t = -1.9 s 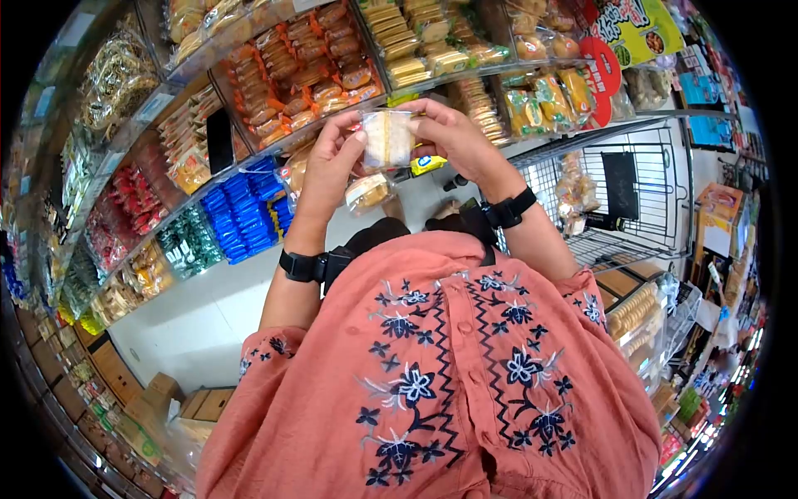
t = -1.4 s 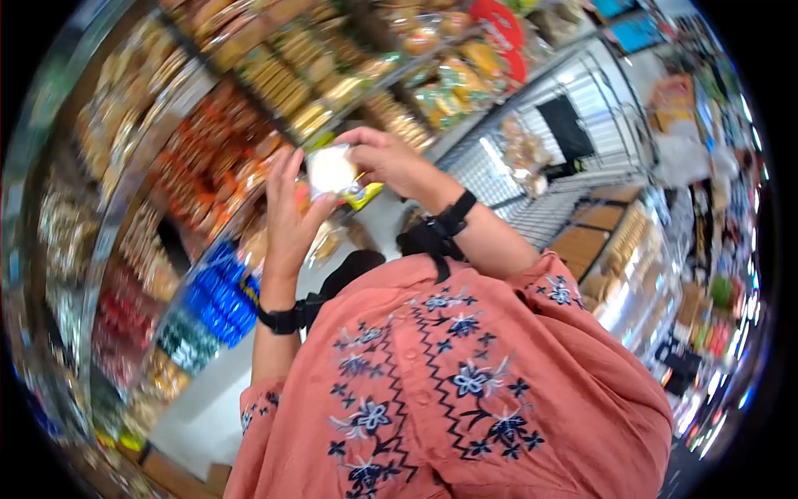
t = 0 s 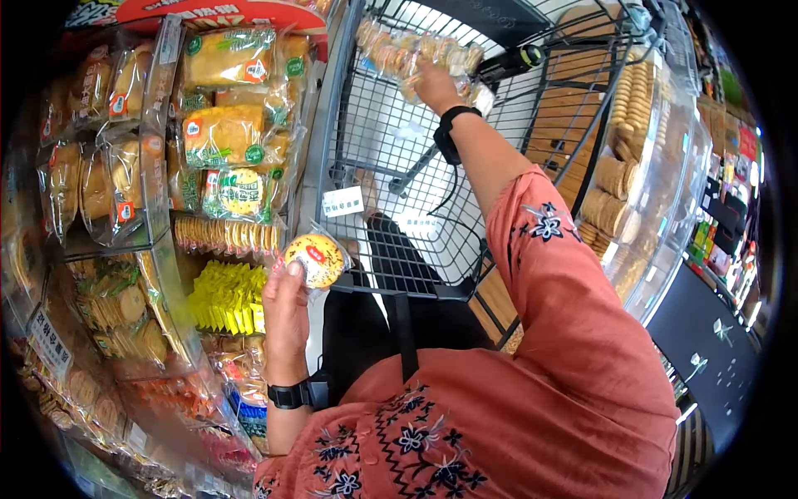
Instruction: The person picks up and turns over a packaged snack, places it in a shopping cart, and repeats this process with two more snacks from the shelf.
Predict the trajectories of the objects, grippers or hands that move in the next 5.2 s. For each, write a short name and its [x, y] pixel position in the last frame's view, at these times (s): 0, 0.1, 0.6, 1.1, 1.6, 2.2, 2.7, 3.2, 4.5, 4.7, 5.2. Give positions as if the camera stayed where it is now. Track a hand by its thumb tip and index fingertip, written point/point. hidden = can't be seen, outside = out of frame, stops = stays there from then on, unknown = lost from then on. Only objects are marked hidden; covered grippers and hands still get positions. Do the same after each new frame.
round yellow sesame cracker packet: [314, 259] [313, 259] [298, 270] [280, 326] [284, 374] [261, 423] [241, 437] [236, 441] hidden hidden hidden
round yellow sesame cracker packet: [410, 87] [409, 89] [397, 97] [363, 232] [319, 351] [280, 424] [253, 443] [258, 463] [276, 426] [268, 410] [308, 334]
left hand: [290, 264]/[302, 248] [288, 263]/[300, 248] [278, 276]/[291, 257] [257, 340]/[268, 313] [259, 388]/[274, 357] [236, 438]/[248, 406] [213, 448]/[228, 424] [211, 449]/[226, 430] [253, 442]/[255, 408] [244, 424]/[250, 400] [295, 350]/[299, 319]
right hand: [419, 79]/[419, 60] [419, 82]/[420, 63] [415, 94]/[415, 96] [413, 220]/[408, 220] [366, 342]/[361, 338] [326, 418]/[313, 409] [279, 440]/[267, 429] [228, 467]/[233, 447] [219, 428]/[225, 405] [229, 399]/[231, 375] [315, 254]/[303, 241]

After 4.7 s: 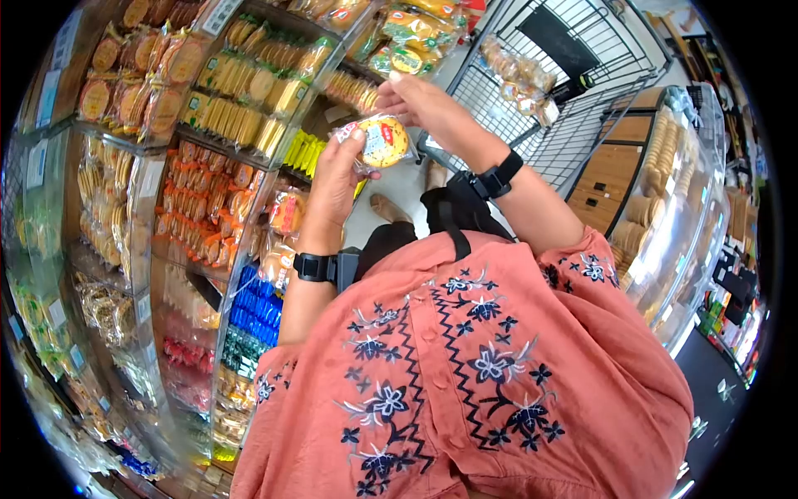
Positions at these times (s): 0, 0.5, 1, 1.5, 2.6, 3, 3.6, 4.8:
round yellow sesame cracker packet: [382, 141] [449, 101] [484, 113] [487, 110] [491, 114] [487, 110] [478, 113] [363, 136]
round yellow sesame cracker packet: hidden hidden hidden hidden hidden hidden [521, 89] [400, 121]
bundle of wrapped round crackers: [496, 55] [496, 55] [496, 55] [488, 46] [483, 62] [489, 75] stops
left hand: [357, 132]/[369, 128] [444, 93]/[446, 92] [483, 104]/[477, 105] [485, 102]/[476, 108] [489, 108]/[480, 109] [487, 104]/[478, 107] [476, 107]/[469, 107] [353, 127]/[364, 121]
right hand: [393, 76]/[378, 94] [477, 57]/[460, 68] [511, 51]/[518, 50] [480, 47]/[495, 31] [489, 68]/[488, 58] [516, 71]/[511, 65] [526, 85]/[528, 80] [428, 104]/[432, 119]

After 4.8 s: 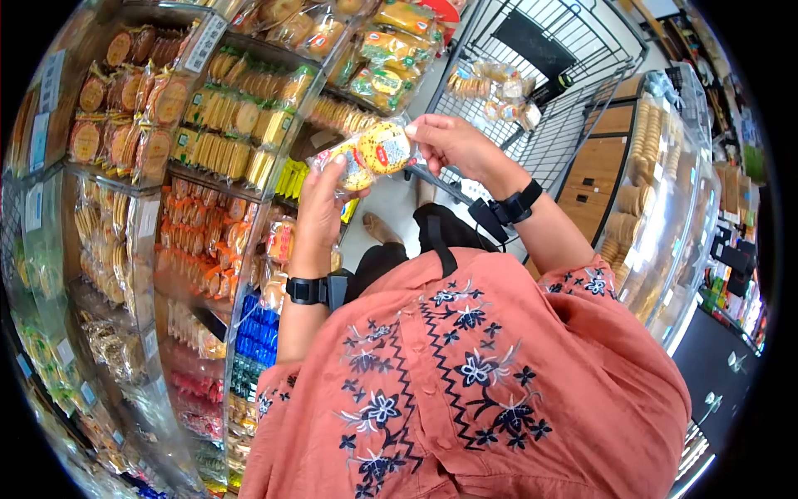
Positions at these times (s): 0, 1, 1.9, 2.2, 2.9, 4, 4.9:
round yellow sesame cracker packet: [350, 166] [300, 182] [294, 185] [297, 183] [294, 184] [300, 180] [309, 169]
round yellow sesame cracker packet: [384, 147] [327, 172] [325, 170] [327, 174] [325, 185] [333, 186] [331, 194]
left hand: [340, 158]/[349, 150] [282, 180]/[304, 165] [277, 190]/[295, 174] [279, 190]/[299, 174] [274, 194]/[297, 177] [280, 182]/[301, 172] [286, 177]/[307, 167]
right hand: [410, 128]/[415, 142] [346, 172]/[348, 172] [342, 185]/[342, 178] [342, 189]/[342, 184] [341, 183]/[344, 202] [354, 179]/[359, 175] [348, 195]/[361, 204]

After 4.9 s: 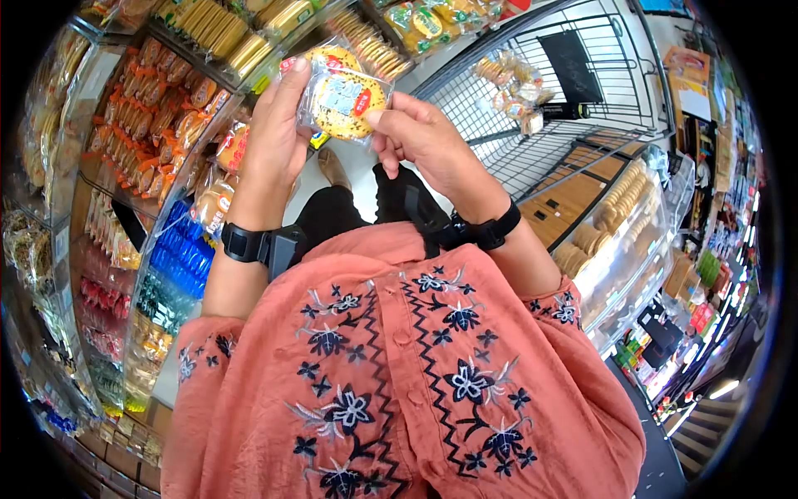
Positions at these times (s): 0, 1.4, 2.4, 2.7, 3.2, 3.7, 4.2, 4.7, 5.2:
round yellow sesame cracker packet: [329, 65] [317, 75] [319, 77] [319, 79] [323, 85] [327, 86] [329, 86] [326, 80] [285, 62]
round yellow sesame cracker packet: [348, 104] [358, 84] [360, 87] [362, 90] [365, 96] [368, 98] [369, 96] [368, 91] [334, 68]
left hand: [298, 61]/[326, 62] [295, 61]/[320, 60] [298, 65]/[321, 63] [300, 67]/[325, 67] [304, 71]/[330, 71] [309, 74]/[333, 75] [311, 73]/[335, 74] [305, 69]/[330, 66] [254, 56]/[288, 47]
right hand: [371, 113]/[378, 130] [374, 104]/[361, 110] [377, 105]/[365, 113] [384, 101]/[367, 114] [388, 104]/[368, 120] [392, 106]/[370, 122] [394, 107]/[375, 123] [394, 101]/[375, 117] [363, 83]/[344, 95]

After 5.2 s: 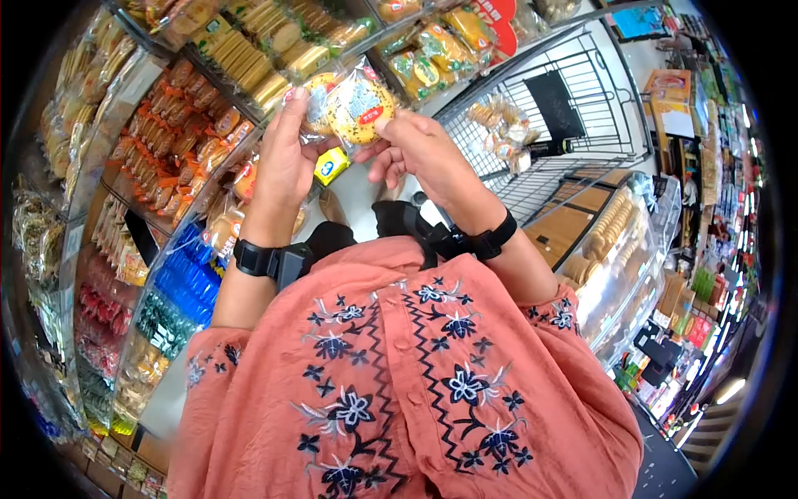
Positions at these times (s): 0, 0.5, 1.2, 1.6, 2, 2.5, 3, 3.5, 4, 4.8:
round yellow sesame cracker packet: [319, 101] [249, 119] hidden hidden hidden hidden hidden hidden hidden hidden
round yellow sesame cracker packet: [360, 110] [292, 124] [301, 138] [327, 147] [385, 141] [305, 151] [292, 145] [358, 143] [357, 123] [344, 97]
left hand: [296, 92]/[321, 89] [217, 114]/[253, 98] [233, 128]/[274, 112] [267, 131]/[305, 122] [275, 123]/[308, 117] [241, 140]/[275, 123] [263, 149]/[262, 129] [355, 159]/[335, 124] [360, 141]/[340, 113] [348, 117]/[331, 92]
right hand: [384, 123]/[366, 133] [313, 146]/[310, 146] [316, 155]/[311, 154] [342, 160]/[337, 157] [419, 145]/[411, 136] [331, 143]/[332, 132] [311, 148]/[307, 142] [373, 147]/[354, 131] [376, 129]/[364, 131] [336, 99]/[332, 101]

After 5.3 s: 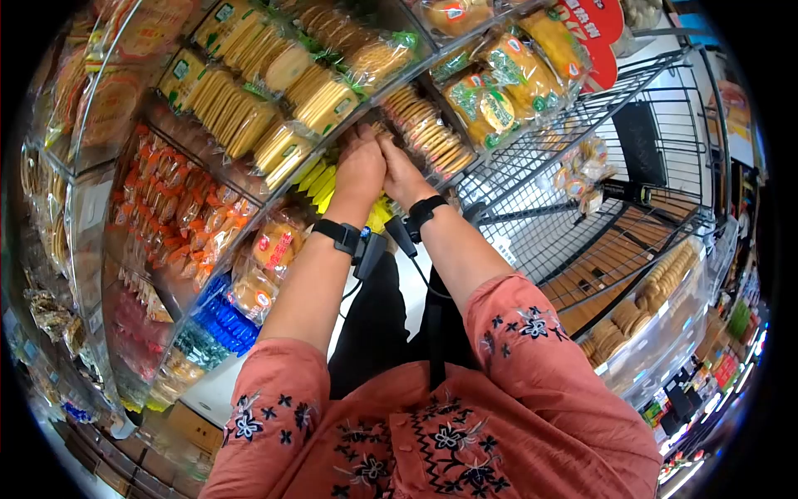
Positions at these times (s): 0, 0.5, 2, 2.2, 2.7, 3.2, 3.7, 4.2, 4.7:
white sandwich cake packet: hidden hidden [567, 180] [567, 180] [567, 180] [569, 178] [571, 176] [573, 175] [601, 237]
left hand: [377, 148]/[361, 126] [366, 119]/[356, 119] [394, 149]/[394, 141] [444, 169]/[452, 161] [544, 217]/[544, 205] [521, 231]/[525, 225] [522, 228]/[527, 224] [515, 226]/[517, 222] [581, 253]/[612, 225]
right hand: [376, 134]/[359, 137] [375, 126]/[362, 132] [412, 169]/[394, 167] [484, 193]/[457, 185] [592, 201]/[580, 194] [579, 164]/[584, 164] [570, 154]/[577, 149] [582, 180]/[583, 180] [619, 266]/[617, 255]

